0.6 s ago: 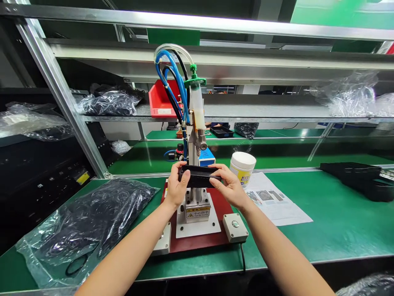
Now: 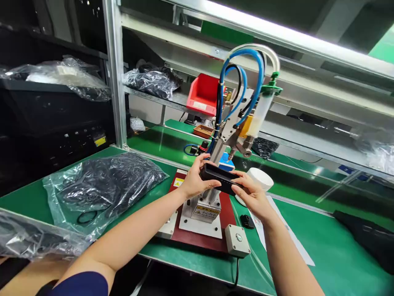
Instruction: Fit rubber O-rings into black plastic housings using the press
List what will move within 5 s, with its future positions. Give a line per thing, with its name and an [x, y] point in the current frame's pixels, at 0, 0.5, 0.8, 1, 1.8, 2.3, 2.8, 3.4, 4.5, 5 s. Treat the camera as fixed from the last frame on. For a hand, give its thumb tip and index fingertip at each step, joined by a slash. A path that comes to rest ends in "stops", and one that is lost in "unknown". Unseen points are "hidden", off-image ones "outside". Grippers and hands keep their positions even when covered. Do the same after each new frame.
left hand: [221, 184]/[210, 156] [215, 180]/[207, 156] [212, 183]/[214, 162] [216, 180]/[214, 163] [210, 170]/[213, 167] stops
right hand: [233, 186]/[229, 186] [231, 186]/[228, 184] [231, 186]/[229, 185] [231, 186]/[228, 186] [234, 180]/[227, 184] [236, 181]/[228, 179] [238, 180]/[228, 174] [239, 180]/[229, 177] [234, 186]/[237, 177] [240, 179]/[230, 172]

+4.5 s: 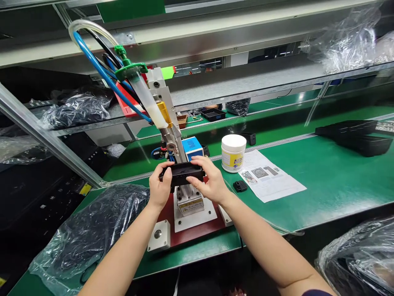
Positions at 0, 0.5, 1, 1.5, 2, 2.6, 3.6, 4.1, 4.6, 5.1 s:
left hand: [170, 168]/[174, 165] [168, 169]/[173, 165] [167, 170]/[173, 165] [167, 170]/[173, 165] [166, 170]/[173, 165] [163, 171]/[168, 165] [163, 165]/[169, 166] [162, 163]/[171, 166] [165, 168]/[169, 163] [166, 170]/[169, 166]
right hand: [189, 176]/[190, 164] [194, 165]/[184, 163] [194, 164]/[184, 163] [194, 166]/[184, 163] [193, 167]/[184, 164] [191, 167]/[187, 161] [190, 159]/[187, 162] [191, 158]/[188, 163] [191, 164]/[186, 162] [194, 165]/[185, 164]

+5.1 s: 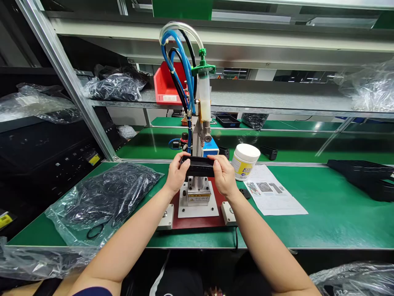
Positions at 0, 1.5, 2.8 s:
black plastic housing shell: [200, 166] [201, 167] [189, 223]
left hand: [188, 160]/[190, 157] [187, 158]/[191, 157] [191, 237]/[198, 214]
right hand: [216, 161]/[207, 158] [216, 159]/[209, 154] [203, 216]/[196, 199]

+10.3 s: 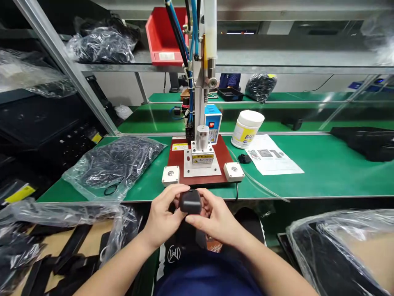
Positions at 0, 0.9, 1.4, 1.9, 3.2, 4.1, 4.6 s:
black ribbed plastic housing: [191, 201] [204, 230] [200, 230] [202, 233] [196, 205] [205, 133] [206, 126]
left hand: [188, 203]/[190, 190] [186, 203]/[200, 200] [186, 202]/[200, 202] [185, 203]/[199, 201] [201, 217]/[201, 201] [199, 138]/[195, 123] [193, 122]/[197, 121]
right hand: [186, 218]/[189, 199] [203, 208]/[201, 223] [203, 207]/[202, 228] unknown

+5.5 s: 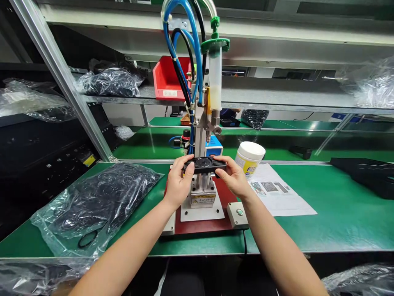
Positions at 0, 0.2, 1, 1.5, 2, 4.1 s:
left hand: [193, 163]/[195, 156] [195, 163]/[196, 156] [192, 166]/[193, 157] [85, 240]/[85, 241] [130, 203]/[134, 193] unknown
right hand: [217, 170]/[215, 159] [218, 171]/[217, 160] [215, 173]/[215, 161] [285, 236]/[283, 228] [273, 251]/[269, 242] [239, 243]/[243, 227]

